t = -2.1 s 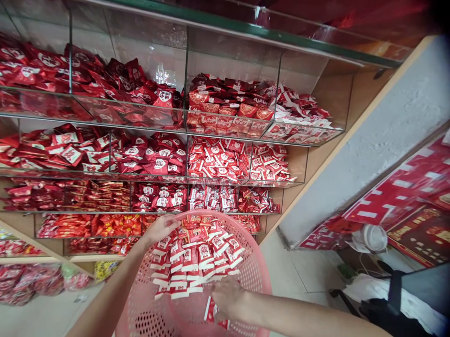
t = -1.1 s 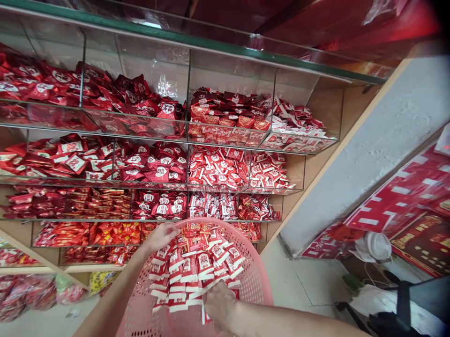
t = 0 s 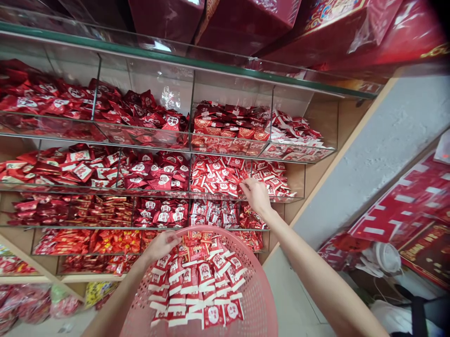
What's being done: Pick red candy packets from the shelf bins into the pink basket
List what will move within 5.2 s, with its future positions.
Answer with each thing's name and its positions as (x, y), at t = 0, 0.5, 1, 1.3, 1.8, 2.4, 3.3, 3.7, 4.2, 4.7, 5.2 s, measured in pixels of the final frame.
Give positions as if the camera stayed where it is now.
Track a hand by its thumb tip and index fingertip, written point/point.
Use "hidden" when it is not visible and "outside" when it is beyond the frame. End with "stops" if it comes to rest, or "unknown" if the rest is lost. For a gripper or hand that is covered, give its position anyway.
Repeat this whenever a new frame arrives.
red candy packet with white ends: (242, 186) (223, 246) (235, 303) (235, 302) hidden hidden hidden hidden hidden hidden hidden
red candy packet with white ends: hidden hidden hidden hidden (245, 180) (247, 178) (217, 261) (222, 275) (222, 290) (224, 319) (217, 332)
right hand: (243, 184)/(240, 187) (227, 253)/(228, 256) (239, 308)/(243, 315) (245, 319)/(242, 316) (245, 188)/(247, 188) (250, 175)/(249, 180) (218, 268)/(216, 254) (223, 262)/(215, 281) (219, 296)/(222, 293) (225, 323)/(221, 312) (227, 316)/(223, 311)

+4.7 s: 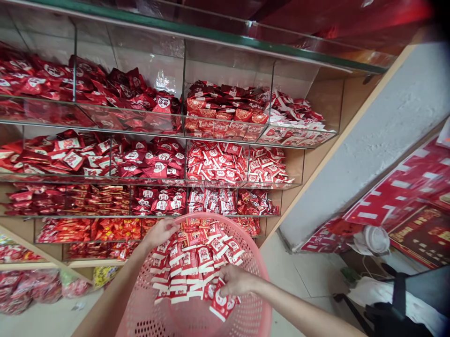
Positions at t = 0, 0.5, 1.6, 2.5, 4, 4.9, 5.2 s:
red candy packet with white ends: (221, 296) (214, 307) (212, 308) stops
red candy packet with white ends: hidden hidden (229, 174) (218, 204) (230, 185) (227, 240) (222, 272)
right hand: (222, 299)/(218, 289) (224, 293)/(220, 289) (226, 176)/(231, 186) (230, 206)/(234, 212) (229, 182)/(233, 187) (224, 241)/(223, 245) (221, 261)/(219, 265)

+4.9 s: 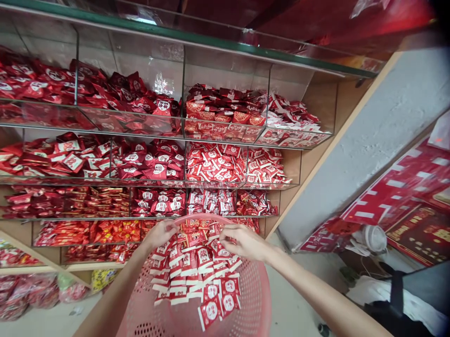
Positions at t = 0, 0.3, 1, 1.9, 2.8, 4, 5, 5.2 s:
red candy packet with white ends: (226, 241) (223, 272) (218, 282) hidden hidden hidden hidden hidden
red candy packet with white ends: hidden hidden hidden (232, 170) (226, 272) hidden hidden hidden
red candy packet with white ends: hidden hidden hidden hidden hidden (212, 174) (230, 221) (230, 239)
right hand: (224, 241)/(223, 245) (221, 261)/(219, 266) (216, 302)/(217, 302) (233, 172)/(233, 177) (228, 282)/(219, 272) (205, 182)/(208, 177) (227, 209)/(225, 213) (224, 231)/(222, 231)

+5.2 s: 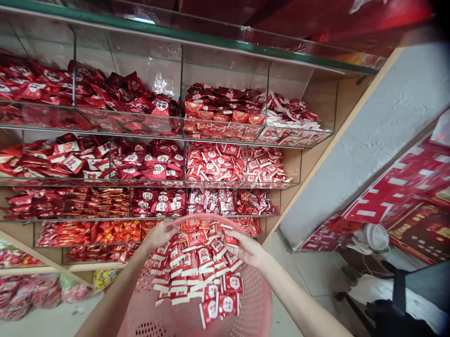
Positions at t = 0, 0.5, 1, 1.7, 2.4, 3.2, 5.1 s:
red candy packet with white ends: (231, 239) (225, 272) (214, 283) hidden hidden hidden hidden
red candy packet with white ends: hidden hidden hidden (238, 165) (239, 165) (186, 221) (230, 284)
right hand: (224, 231)/(223, 231) (226, 283)/(216, 268) (216, 305)/(206, 281) (237, 174)/(235, 171) (244, 167)/(242, 171) (191, 224)/(194, 228) (233, 312)/(229, 289)

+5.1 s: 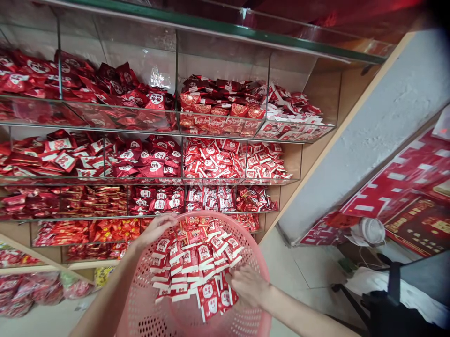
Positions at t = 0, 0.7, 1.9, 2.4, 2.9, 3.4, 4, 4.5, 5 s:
red candy packet with white ends: hidden hidden (217, 148) (237, 159) (233, 215) (232, 248) (233, 270) (229, 279) hidden
right hand: (233, 308)/(229, 285) (225, 294)/(230, 270) (216, 155)/(218, 156) (242, 154)/(239, 158) (241, 205)/(241, 209) (233, 235)/(226, 235) (245, 289)/(225, 260) (236, 301)/(220, 258) (222, 162)/(211, 145)

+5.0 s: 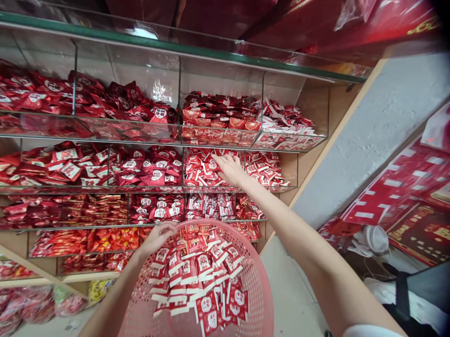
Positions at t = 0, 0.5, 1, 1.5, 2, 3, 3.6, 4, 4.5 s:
red candy packet with white ends: hidden (215, 164) (218, 165) (217, 215) (218, 292) hidden hidden hidden hidden
red candy packet with white ends: hidden hidden hidden hidden hidden (210, 175) (191, 221) (183, 227) (179, 222)
right hand: (221, 171)/(211, 155) (215, 174)/(214, 167) (215, 177)/(216, 169) (219, 223)/(218, 210) (224, 308)/(215, 288) (211, 178)/(209, 176) (196, 221)/(195, 224) (186, 229)/(188, 229) (181, 227)/(180, 227)

